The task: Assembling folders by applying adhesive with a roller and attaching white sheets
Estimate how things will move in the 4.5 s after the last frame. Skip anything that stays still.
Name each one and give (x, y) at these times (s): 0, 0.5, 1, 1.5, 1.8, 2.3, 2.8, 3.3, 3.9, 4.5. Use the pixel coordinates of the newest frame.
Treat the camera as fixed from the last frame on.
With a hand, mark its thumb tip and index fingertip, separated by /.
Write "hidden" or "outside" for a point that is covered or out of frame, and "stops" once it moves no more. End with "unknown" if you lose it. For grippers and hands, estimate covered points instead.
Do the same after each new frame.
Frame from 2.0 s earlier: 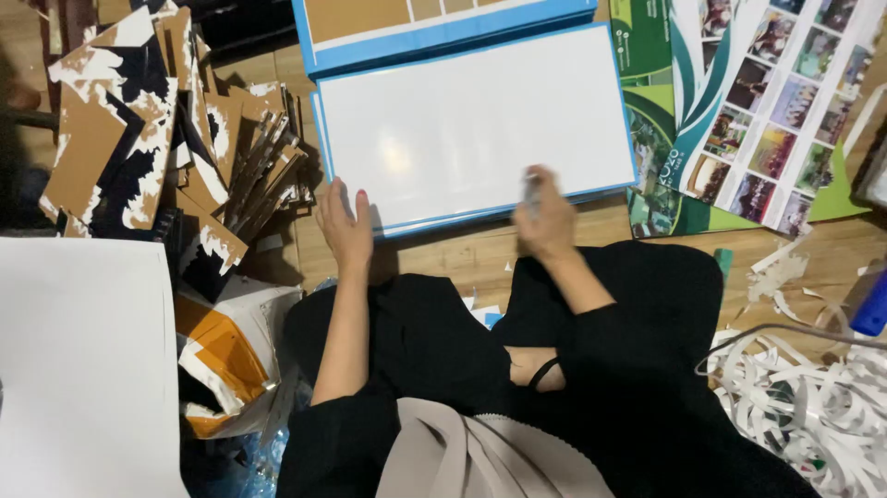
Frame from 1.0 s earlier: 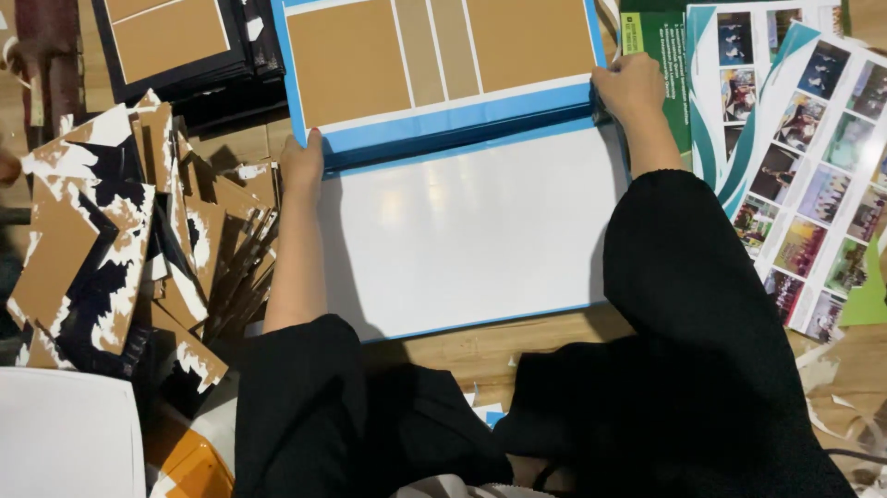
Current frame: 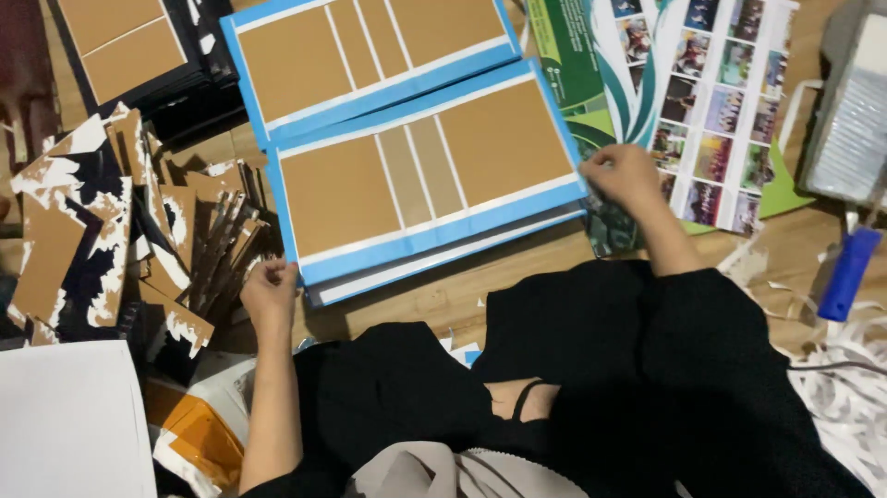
gray cloth: (596, 196) (720, 284) (727, 318) stops
blue-edged cardboard folder cover: (420, 173) (423, 181) (414, 190) stops
photo-printed sheet with white back: (721, 104) (721, 104) (712, 112) (719, 132) (688, 114) (674, 106) (679, 100) (686, 112) stops
glue roller with blue handle: (870, 221) (870, 221) (870, 221) (870, 221) (870, 221) (870, 221) (870, 221) (870, 221) outside (872, 150)
left hand: (292, 266)/(285, 267) (384, 253)/(368, 239) (648, 204)/(624, 179) (658, 220)/(630, 210) (645, 225)/(619, 210) (639, 219)/(615, 209) (639, 215)/(607, 199) (638, 217)/(604, 196) (671, 253)/(657, 223) (644, 266)/(637, 227)
right hand: (586, 164)/(592, 164) (721, 263)/(716, 260) (753, 214)/(765, 231) (775, 224)/(790, 231) (761, 196)/(781, 192) (752, 180)/(776, 179) (741, 189)/(752, 192) (867, 183)/(875, 181) (875, 234)/outside (854, 217)/(878, 183)

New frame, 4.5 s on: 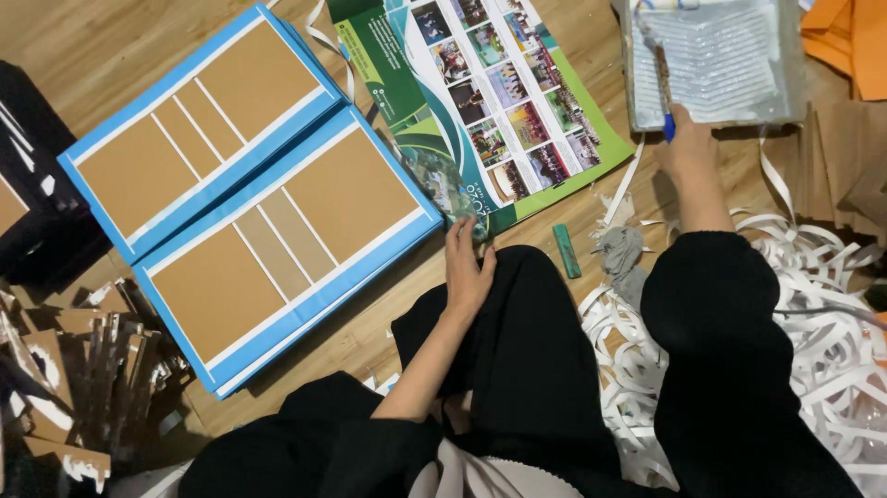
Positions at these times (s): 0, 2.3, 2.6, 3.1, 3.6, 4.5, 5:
glue roller with blue handle: (663, 76) (818, 104) (652, 175) (643, 238) (581, 187) (516, 104) (587, 265)
left hand: (494, 250)/(475, 217) (401, 338)/(397, 311) (451, 291)/(451, 264) (517, 236)/(505, 221) (502, 243)/(494, 220) (484, 239)/(489, 225) (482, 239)/(488, 224)
right hand: (664, 141)/(671, 105) (792, 110)/(796, 79) (685, 222)/(675, 189) (664, 289)/(657, 242) (599, 222)/(592, 198) (523, 143)/(524, 119) (595, 312)/(599, 278)

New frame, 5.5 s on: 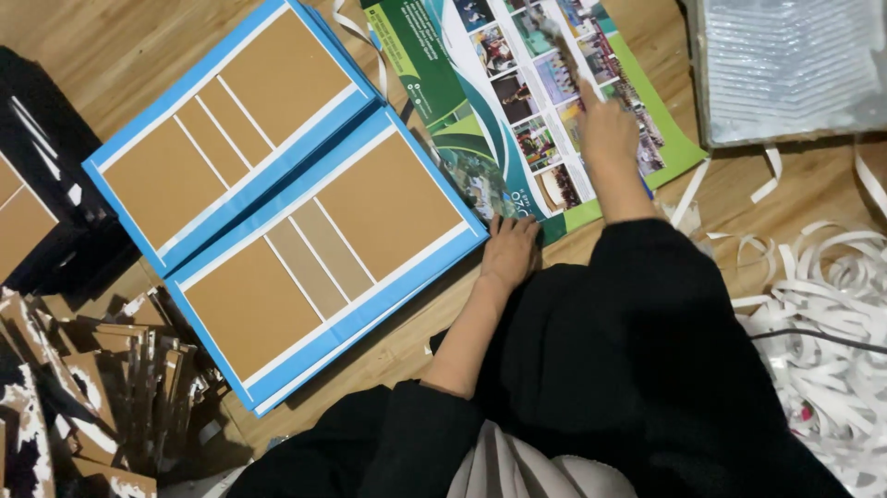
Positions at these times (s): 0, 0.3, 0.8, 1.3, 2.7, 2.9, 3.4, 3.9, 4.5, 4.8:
glue roller with blue handle: (572, 66) (549, 28) (521, 91) (539, 160) (746, 98) (772, 171) (563, 165) (461, 54) (499, 81) (503, 59)
right hand: (577, 114)/(585, 81) (555, 77)/(560, 45) (538, 138)/(531, 107) (560, 215)/(556, 180) (753, 155)/(757, 113) (777, 227)/(781, 188) (584, 207)/(573, 177) (487, 97)/(477, 72) (529, 126)/(515, 98) (527, 106)/(517, 73)

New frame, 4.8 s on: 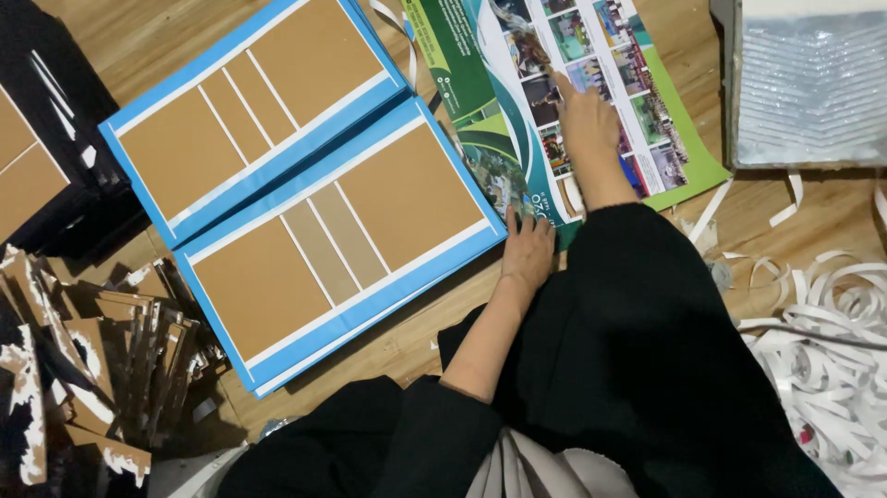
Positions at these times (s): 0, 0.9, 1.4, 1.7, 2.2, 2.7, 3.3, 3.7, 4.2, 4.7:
glue roller with blue handle: (543, 58) (596, 77) (681, 306) (686, 263) (671, 266) (545, 136) (826, 91) (782, 87) (777, 158) (736, 254)
left hand: (547, 244)/(551, 232) (543, 246)/(546, 231) (514, 318)/(516, 289) (382, 392)/(381, 366) (360, 393)/(349, 370) (368, 384)/(367, 361) (374, 370)/(368, 347) (377, 368)/(370, 344) (374, 378)/(370, 354) (383, 406)/(377, 381)
right hand: (563, 109)/(556, 74) (600, 129)/(607, 95) (687, 360)/(690, 321) (685, 307)/(693, 272) (688, 322)/(688, 289) (564, 180)/(562, 148) (802, 143)/(834, 99) (779, 138)/(791, 104) (765, 218)/(780, 185) (741, 310)/(747, 279)

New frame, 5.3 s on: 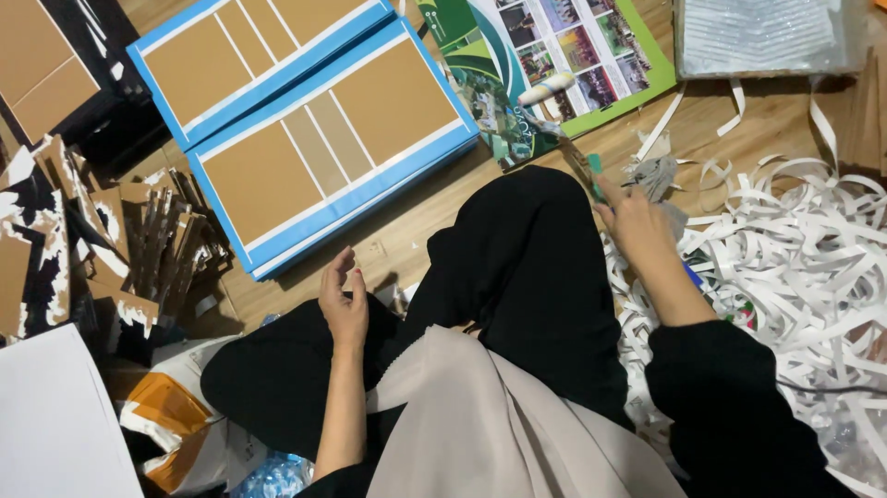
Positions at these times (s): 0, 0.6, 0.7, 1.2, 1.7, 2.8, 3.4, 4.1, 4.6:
glue roller with blue handle: (582, 166) (557, 159) (565, 178) (564, 181) (594, 169) (645, 173) (648, 126) outside outside
left hand: (356, 271)/(348, 248) (357, 270)/(350, 248) (358, 268)/(352, 246) (360, 273)/(352, 251) (361, 274)/(345, 250) (372, 251)/(359, 227) (373, 242)/(363, 221) (375, 227)/(367, 212) (372, 227)/(373, 213)
right hand: (598, 208)/(598, 182) (583, 202)/(568, 172) (599, 237)/(586, 209) (599, 235)/(583, 202) (601, 225)/(605, 191) (660, 223)/(658, 196) (665, 176)/(664, 141) outside (578, 20)/outside

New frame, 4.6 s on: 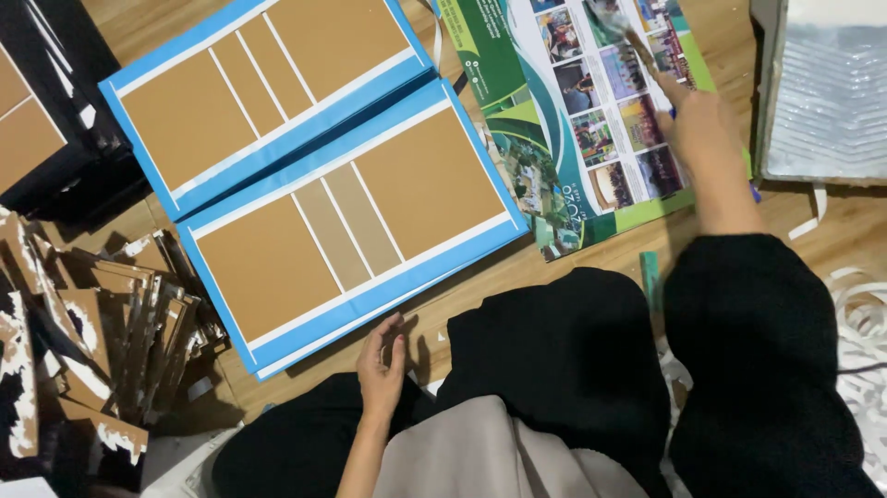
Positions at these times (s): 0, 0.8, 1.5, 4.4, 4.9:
photo-printed sheet with white back: (614, 76) (614, 76) (614, 76) (381, 134) (369, 214)
glue roller with blue handle: (644, 58) (527, 31) (650, 270) hidden (725, 279)
left hand: (398, 337)/(399, 317) (401, 335)/(402, 316) (403, 359)/(404, 340) (149, 274)/(157, 281) (205, 309)/(198, 326)
right hand: (663, 119)/(661, 75) (548, 84)/(546, 45) (714, 330)/(674, 282) unknown

